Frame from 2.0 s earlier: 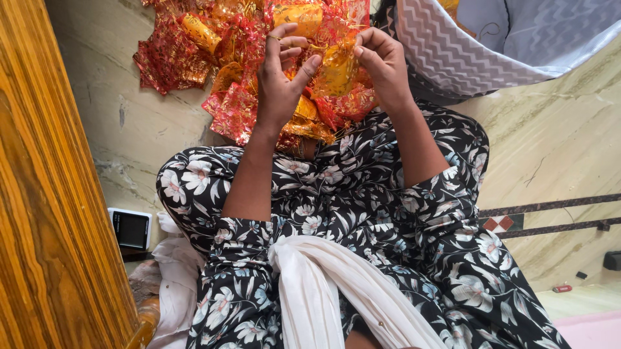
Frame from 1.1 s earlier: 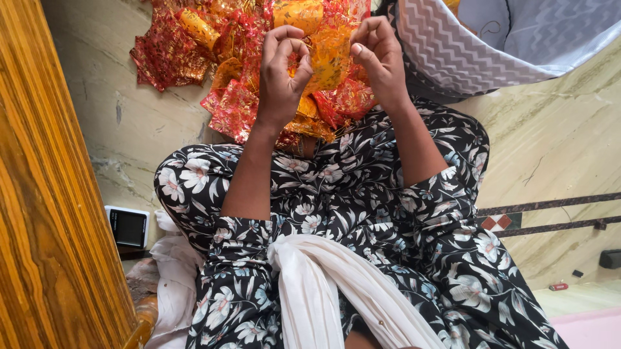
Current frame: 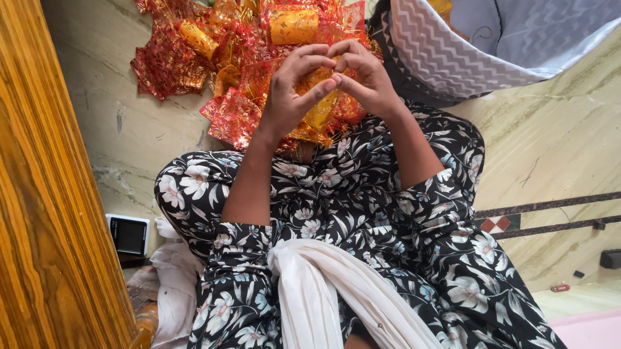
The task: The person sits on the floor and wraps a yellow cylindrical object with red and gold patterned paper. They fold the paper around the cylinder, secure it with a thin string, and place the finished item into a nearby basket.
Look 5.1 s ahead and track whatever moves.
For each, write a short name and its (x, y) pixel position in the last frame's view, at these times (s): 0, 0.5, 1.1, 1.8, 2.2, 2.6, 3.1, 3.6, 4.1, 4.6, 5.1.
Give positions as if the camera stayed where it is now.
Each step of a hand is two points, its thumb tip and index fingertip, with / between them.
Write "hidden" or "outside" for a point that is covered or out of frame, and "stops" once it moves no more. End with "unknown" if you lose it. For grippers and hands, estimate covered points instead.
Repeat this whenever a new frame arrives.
sheer orange and gold drawstring pouch: (320, 99) (343, 108) (340, 106) (304, 116) (327, 52) (315, 54) (315, 60) (330, 45) (310, 64) (303, 64) (303, 102)
wide yellow ribbon roll: (319, 107) (342, 116) (339, 115) (311, 127) (327, 53) (314, 62) (317, 69) (338, 45) (323, 64) (358, 28) (300, 54)
left hand: (330, 83)/(327, 63) (326, 85)/(317, 91) (324, 89)/(314, 94) (287, 68)/(277, 33) (293, 62)/(303, 58) (299, 61)/(301, 53) (285, 55)/(302, 66) (298, 61)/(282, 34) (292, 57)/(272, 30) (280, 53)/(279, 44) (307, 62)/(314, 60)
right hand: (334, 79)/(339, 79) (347, 61)/(347, 75) (371, 57)/(355, 74) (326, 86)/(323, 90) (377, 41)/(367, 48) (355, 52)/(351, 44) (344, 66)/(342, 56) (369, 44)/(365, 41) (349, 55)/(349, 39) (385, 33)/(385, 26) (324, 83)/(328, 74)

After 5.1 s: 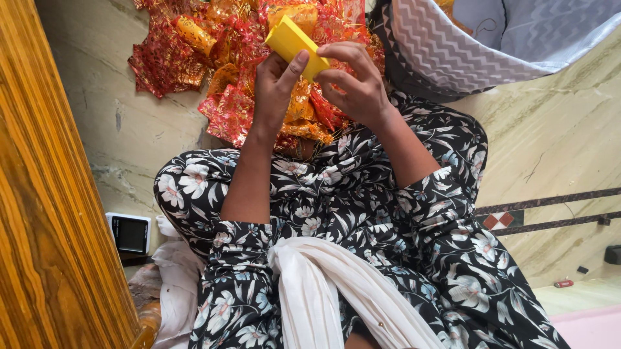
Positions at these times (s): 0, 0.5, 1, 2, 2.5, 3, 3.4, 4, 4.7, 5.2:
sheer orange and gold drawstring pouch: (300, 97) (304, 110) (303, 120) (288, 112) (314, 128) (330, 130) (323, 123) (328, 120) (323, 121) (315, 128)
wide yellow ribbon roll: (296, 47) (301, 58) (306, 63) (306, 57) (351, 55) (317, 63) (320, 58) (307, 48) (291, 51) (330, 63)
left hand: (304, 55)/(311, 54) (313, 63)/(305, 41) (318, 64)/(298, 57) (262, 43)/(269, 41) (330, 72)/(341, 68) (319, 80)/(334, 77) (322, 78)/(323, 77) (289, 64)/(304, 56) (274, 53)/(291, 41) (318, 80)/(313, 64)
right hand: (321, 78)/(325, 68) (321, 71)/(324, 51) (310, 92)/(325, 33) (346, 89)/(359, 20) (371, 76)/(377, 11) (319, 100)/(339, 31) (317, 90)/(336, 24) (324, 94)/(346, 22) (319, 98)/(342, 31) (322, 100)/(327, 53)

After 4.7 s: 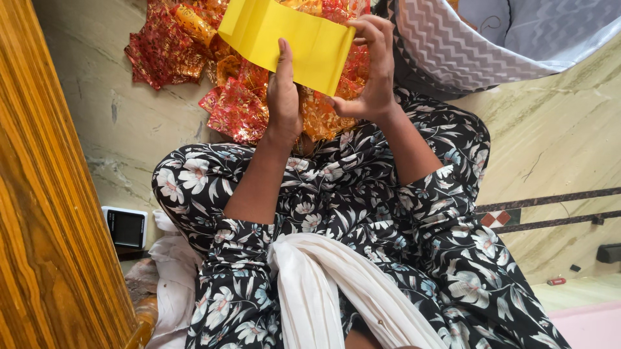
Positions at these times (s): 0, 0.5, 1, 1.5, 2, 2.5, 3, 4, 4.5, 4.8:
sheer orange and gold drawstring pouch: (326, 116) (318, 124) (324, 125) (317, 116) (315, 117) (322, 123) (322, 135) (317, 123) (320, 127) (317, 120)
wide yellow ribbon roll: (296, 44) (335, 58) (313, 50) (311, 46) (306, 46) (339, 58) (318, 53) (342, 71) (294, 48) (319, 44)
left hand: (278, 45)/(295, 33) (323, 74)/(318, 58) (321, 77)/(332, 67) (302, 62)/(311, 56) (293, 59)/(305, 59) (322, 62)/(315, 47) (317, 69)/(324, 58) (324, 67)/(317, 48) (311, 60)/(327, 52) (311, 64)/(320, 53)
right hand: (323, 93)/(350, 25) (325, 95)/(333, 47) (324, 100)/(342, 24) (324, 90)/(348, 23) (323, 88)/(351, 26) (320, 89)/(333, 38) (319, 94)/(345, 26) (323, 76)/(335, 35) (313, 88)/(339, 24) (314, 83)/(347, 21)

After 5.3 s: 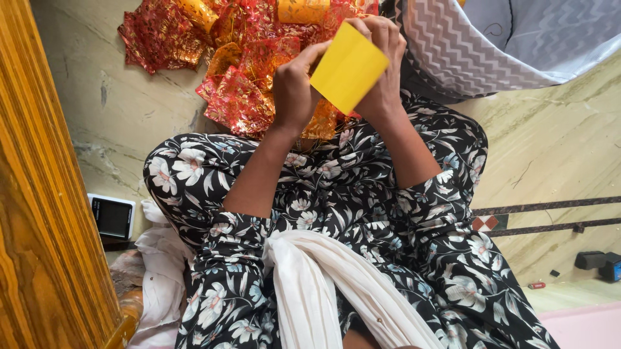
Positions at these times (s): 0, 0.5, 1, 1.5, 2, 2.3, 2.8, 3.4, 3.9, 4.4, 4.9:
wide yellow ribbon roll: (348, 67) (322, 38) (339, 49) (349, 55) (313, 38) (317, 39) (319, 40) (328, 40) (336, 48) (321, 41) (339, 44)
left hand: (329, 59)/(328, 42) (324, 50)/(340, 45) (329, 53)/(345, 50) (334, 58)/(334, 42) (319, 50)/(337, 48) (320, 49)/(346, 53) (327, 53)/(352, 56) (325, 47)/(328, 52) (329, 59)/(327, 52) (325, 51)/(341, 47) (340, 66)/(331, 58)
right hand: (330, 69)/(353, 22) (320, 86)/(354, 15) (326, 78)/(360, 15) (323, 80)/(345, 33) (315, 86)/(347, 16) (314, 86)/(353, 14) (321, 82)/(361, 14) (319, 76)/(360, 15) (321, 84)/(347, 24) (322, 82)/(351, 14) (329, 79)/(360, 17)

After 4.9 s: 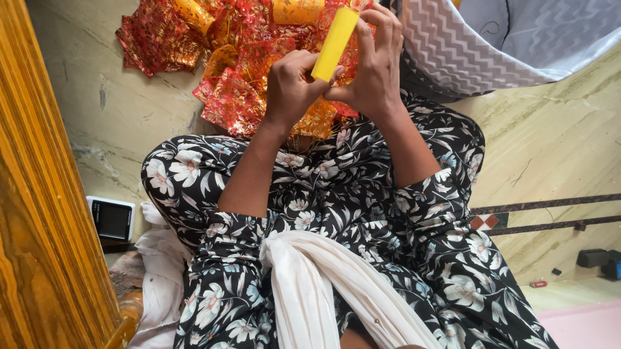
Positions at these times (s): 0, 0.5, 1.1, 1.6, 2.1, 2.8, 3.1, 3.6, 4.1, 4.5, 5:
sheer orange and gold drawstring pouch: (315, 117) (326, 120) (325, 118) (314, 116) (317, 115) (318, 117) (314, 116) (323, 121) (312, 121) (315, 117) (296, 80)
wide yellow ribbon roll: (335, 45) (322, 40) (331, 41) (330, 48) (328, 42) (345, 48) (340, 48) (343, 47) (340, 48) (344, 43) (360, 43)
left hand: (335, 67)/(327, 59) (322, 52)/(344, 54) (324, 54)/(343, 57) (324, 58)/(318, 54) (327, 55)/(333, 58) (331, 57)/(345, 66) (337, 66)/(335, 59) (331, 61)/(342, 61) (339, 70)/(338, 62) (339, 69)/(336, 54) (263, 25)/(266, 14)
right hand: (325, 80)/(354, 18) (323, 87)/(352, 12) (320, 83)/(352, 12) (324, 81)/(347, 16) (319, 83)/(350, 10) (323, 83)/(355, 11) (328, 81)/(346, 19) (323, 88)/(351, 9) (326, 80)/(348, 17) (343, 55)/(334, 39) (362, 50)/(356, 36)

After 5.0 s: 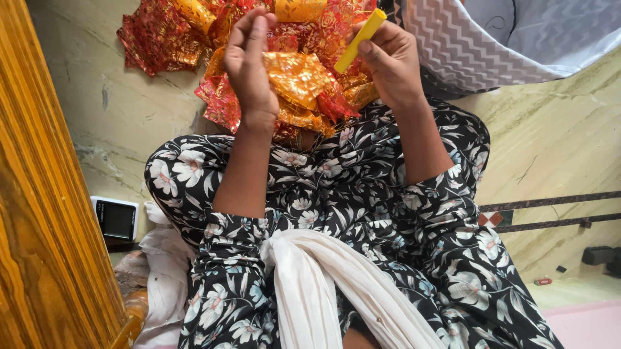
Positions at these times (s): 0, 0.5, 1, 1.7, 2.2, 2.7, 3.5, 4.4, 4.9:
sheer orange and gold drawstring pouch: (296, 79) (287, 73) (308, 38) (336, 47) (332, 57) (327, 53) (331, 41) (336, 49) (322, 29)
wide yellow ribbon roll: (360, 41) (327, 76) (335, 50) (331, 55) (328, 77) (317, 87) (380, 46) (337, 61) (326, 33)
left hand: (262, 24)/(265, 12) (236, 27)/(246, 19) (311, 37)/(299, 18) (339, 65)/(331, 51) (313, 43)/(321, 26) (317, 64)/(313, 68) (320, 56)/(322, 48) (341, 67)/(332, 53) (330, 56)/(320, 53)
right hand: (362, 48)/(356, 34) (334, 76)/(323, 66) (332, 64)/(335, 50) (331, 65)/(350, 62) (324, 89)/(343, 74) (322, 89)/(332, 76) (370, 53)/(387, 40) (333, 64)/(345, 51) (337, 55)/(343, 47)

